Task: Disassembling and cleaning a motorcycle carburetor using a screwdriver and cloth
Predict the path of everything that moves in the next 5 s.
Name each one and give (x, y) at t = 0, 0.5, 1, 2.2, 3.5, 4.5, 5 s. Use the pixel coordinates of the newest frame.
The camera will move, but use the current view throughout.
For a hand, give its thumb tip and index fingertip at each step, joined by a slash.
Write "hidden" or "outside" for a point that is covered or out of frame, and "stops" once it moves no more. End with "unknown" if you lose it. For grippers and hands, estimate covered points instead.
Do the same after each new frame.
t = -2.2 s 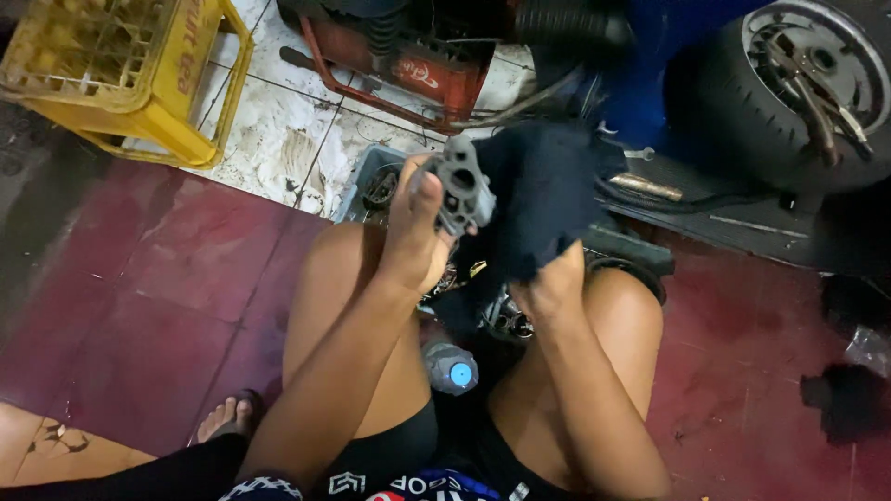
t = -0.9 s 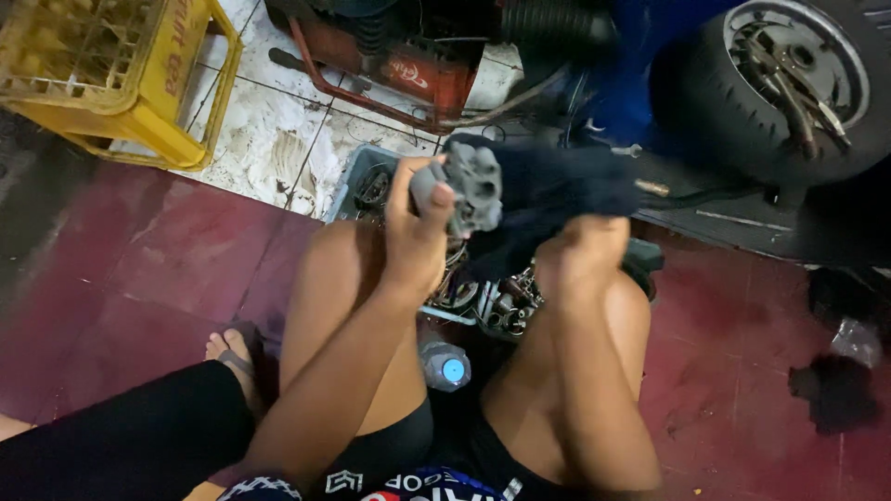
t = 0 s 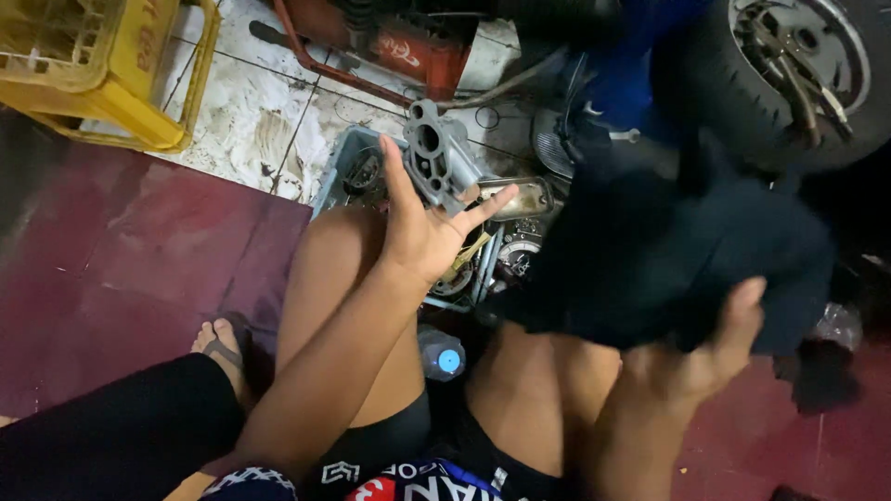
grey metal carburetor body: (439, 157) (445, 167) (446, 166) (449, 189) (462, 180) (486, 187) (474, 203)
dark navy cleaning cloth: (668, 257) (578, 311) (562, 295) (563, 275) (575, 281) (576, 285) (547, 290)
left hand: (382, 142)/(433, 125) (384, 152)/(453, 138) (376, 142)/(440, 139) (456, 165)/(443, 178) (490, 189)/(444, 160) (509, 203)/(471, 168) (442, 158)/(444, 154)
right hand: (754, 295)/(748, 246) (585, 301)/(655, 301) (493, 368)/(502, 303) (489, 205)/(494, 185) (492, 221)/(499, 188) (513, 213)/(509, 205) (514, 216)/(506, 205)

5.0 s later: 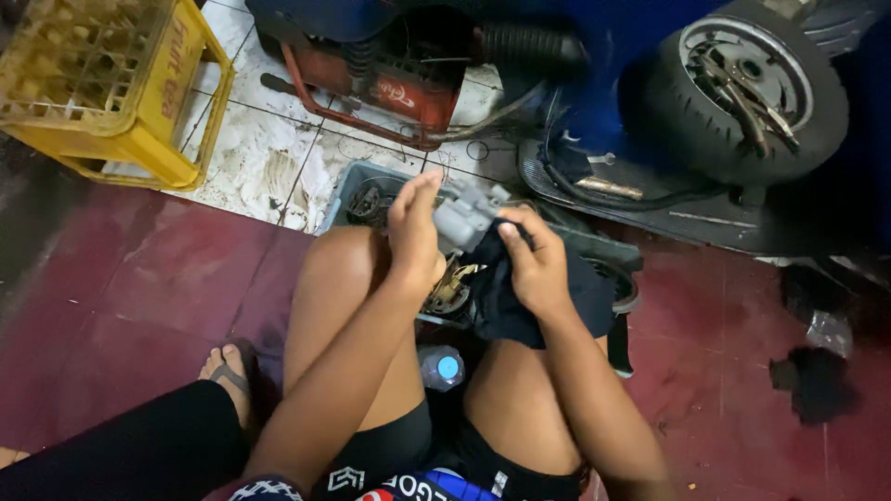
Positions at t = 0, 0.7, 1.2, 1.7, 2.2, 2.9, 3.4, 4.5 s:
grey metal carburetor body: (466, 214) (487, 235) (504, 260) (452, 218) (448, 203) (452, 200) (504, 235) (525, 233)
dark navy cleaning cloth: (536, 289) (546, 249) (547, 317) (538, 239) (487, 156) (515, 190) (543, 191) (508, 172)
left hand: (437, 176)/(438, 173) (481, 205)/(495, 216) (479, 235)/(497, 236) (458, 195)/(453, 200) (419, 182)/(436, 180) (434, 170)/(449, 168) (456, 197)/(480, 196) (507, 211)/(529, 220)
right hand: (503, 224)/(495, 216) (618, 198)/(583, 189) (486, 378)/(591, 332) (585, 225)/(583, 194) (523, 162)/(483, 163) (517, 192)/(500, 212) (570, 176)/(528, 169) (564, 185)/(528, 188)

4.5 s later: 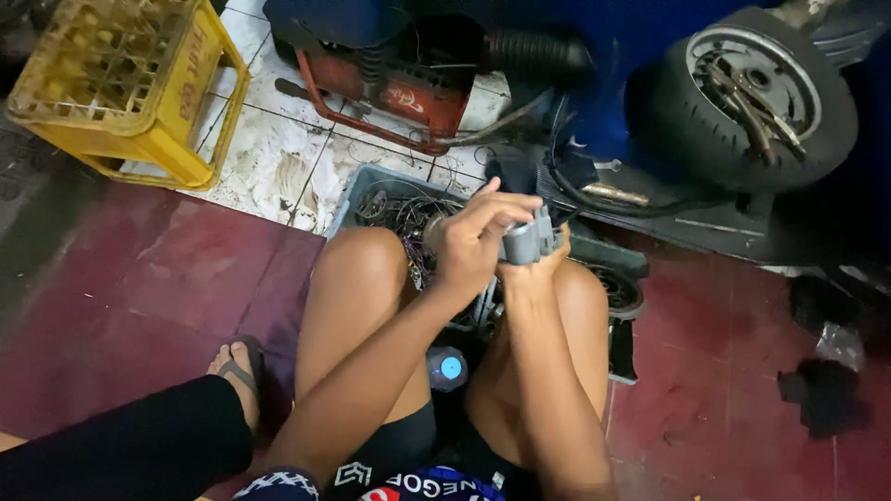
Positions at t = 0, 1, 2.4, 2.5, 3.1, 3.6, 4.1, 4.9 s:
grey metal carburetor body: (528, 237) (529, 239) (502, 250) (504, 248) (549, 223) (568, 223) (513, 219) (484, 240)
dark navy cleaning cloth: (514, 177) (480, 214) (451, 199) (451, 197) (362, 142) (512, 229) (465, 200) (434, 200)
left hand: (510, 213)/(532, 223) (369, 160)/(444, 180) (391, 159)/(405, 167) (389, 157)/(402, 164) (334, 121)/(323, 103) (512, 244)/(514, 224) (469, 208)/(435, 180) (396, 174)/(402, 161)
right hand: (568, 191)/(532, 193) (569, 200)/(544, 211) (534, 207)/(491, 212) (533, 206)/(491, 212) (586, 213)/(545, 194) (591, 209)/(573, 199) (522, 203)/(513, 213) (490, 223)/(494, 211)

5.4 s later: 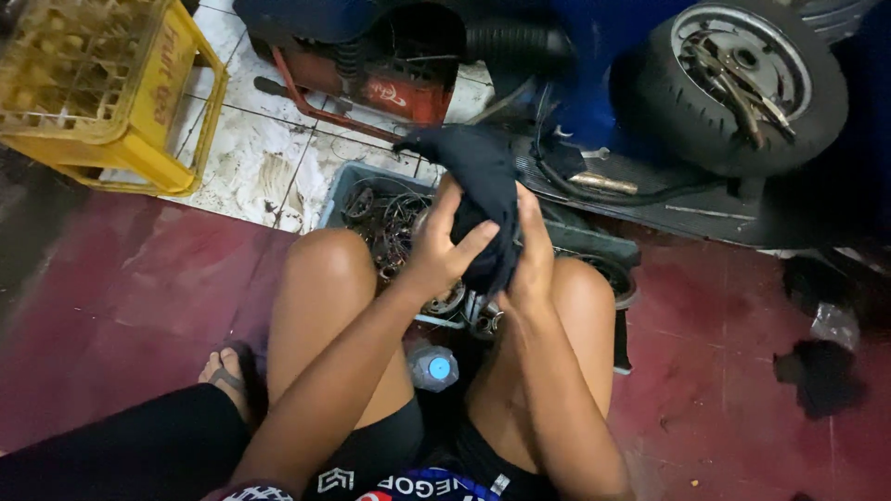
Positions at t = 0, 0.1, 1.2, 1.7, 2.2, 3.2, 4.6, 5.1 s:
grey metal carburetor body: hidden hidden (480, 277) (474, 294) (466, 328) (431, 244) (459, 256) (481, 260)
dark navy cleaning cloth: (480, 195) (476, 203) (461, 237) (475, 236) (486, 278) (469, 217) (440, 240) (462, 249)
left hand: (493, 225)/(471, 170) (498, 223)/(481, 169) (471, 249)/(471, 235) (473, 248)/(469, 250) (495, 268)/(528, 249) (428, 237)/(429, 222) (461, 226)/(469, 199) (470, 217)/(481, 187)
right hand: (514, 198)/(493, 174) (500, 212)/(503, 185) (552, 188)/(541, 204) (504, 256)/(508, 165) (516, 278)/(495, 238) (504, 210)/(508, 204) (479, 217)/(489, 214) (533, 180)/(528, 210)

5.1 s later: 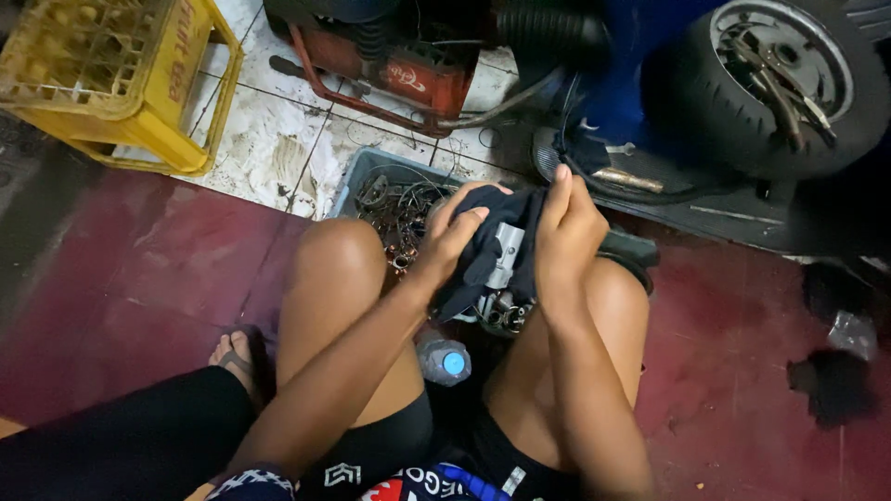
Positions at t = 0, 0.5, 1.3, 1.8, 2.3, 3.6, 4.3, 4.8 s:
grey metal carburetor body: (504, 256) (486, 239) (484, 245) (473, 245) (466, 244) (460, 236) (546, 211) (551, 196)
dark navy cleaning cloth: (484, 244) (464, 238) (473, 223) (449, 242) (439, 244) (413, 209) (481, 189) (496, 230)
left hand: (495, 211)/(507, 180) (466, 213)/(489, 212) (469, 223)/(478, 215) (470, 242)/(475, 218) (453, 238)/(454, 211) (430, 206)/(417, 170) (503, 268)/(514, 226) (493, 269)/(503, 232)
right hand: (563, 175)/(554, 205) (514, 183)/(519, 215) (532, 191)/(518, 213) (486, 209)/(506, 233) (482, 206)/(500, 231) (485, 206)/(488, 236) (573, 183)/(533, 176) (562, 174)/(569, 212)

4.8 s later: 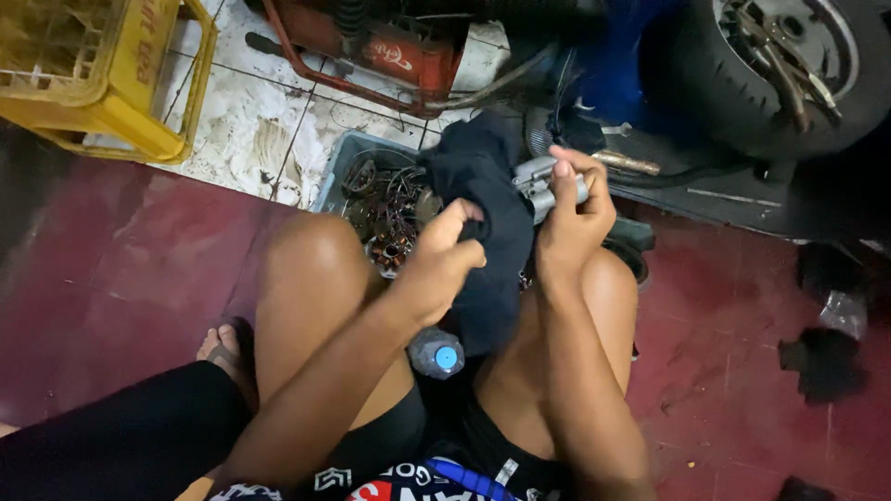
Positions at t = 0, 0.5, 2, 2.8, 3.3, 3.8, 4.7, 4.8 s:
grey metal carburetor body: (544, 185) (518, 196) (553, 206) (520, 219) (518, 219) (517, 213) (548, 216) (555, 213)
dark navy cleaning cloth: (487, 223) (465, 203) (456, 209) (469, 221) (479, 229) (476, 225) (469, 232) (470, 196)
left hand: (485, 263)/(494, 225) (466, 257)/(471, 256) (459, 230)/(452, 190) (463, 205)/(456, 195) (478, 247)/(466, 194) (498, 224)/(470, 179) (471, 248)/(480, 175) (490, 262)/(532, 226)
right hand: (557, 162)/(563, 202) (534, 167)/(510, 176) (566, 176)/(537, 168) (522, 184)/(505, 189) (535, 183)/(510, 186) (544, 186)/(513, 174) (576, 182)/(543, 172) (586, 183)/(553, 170)

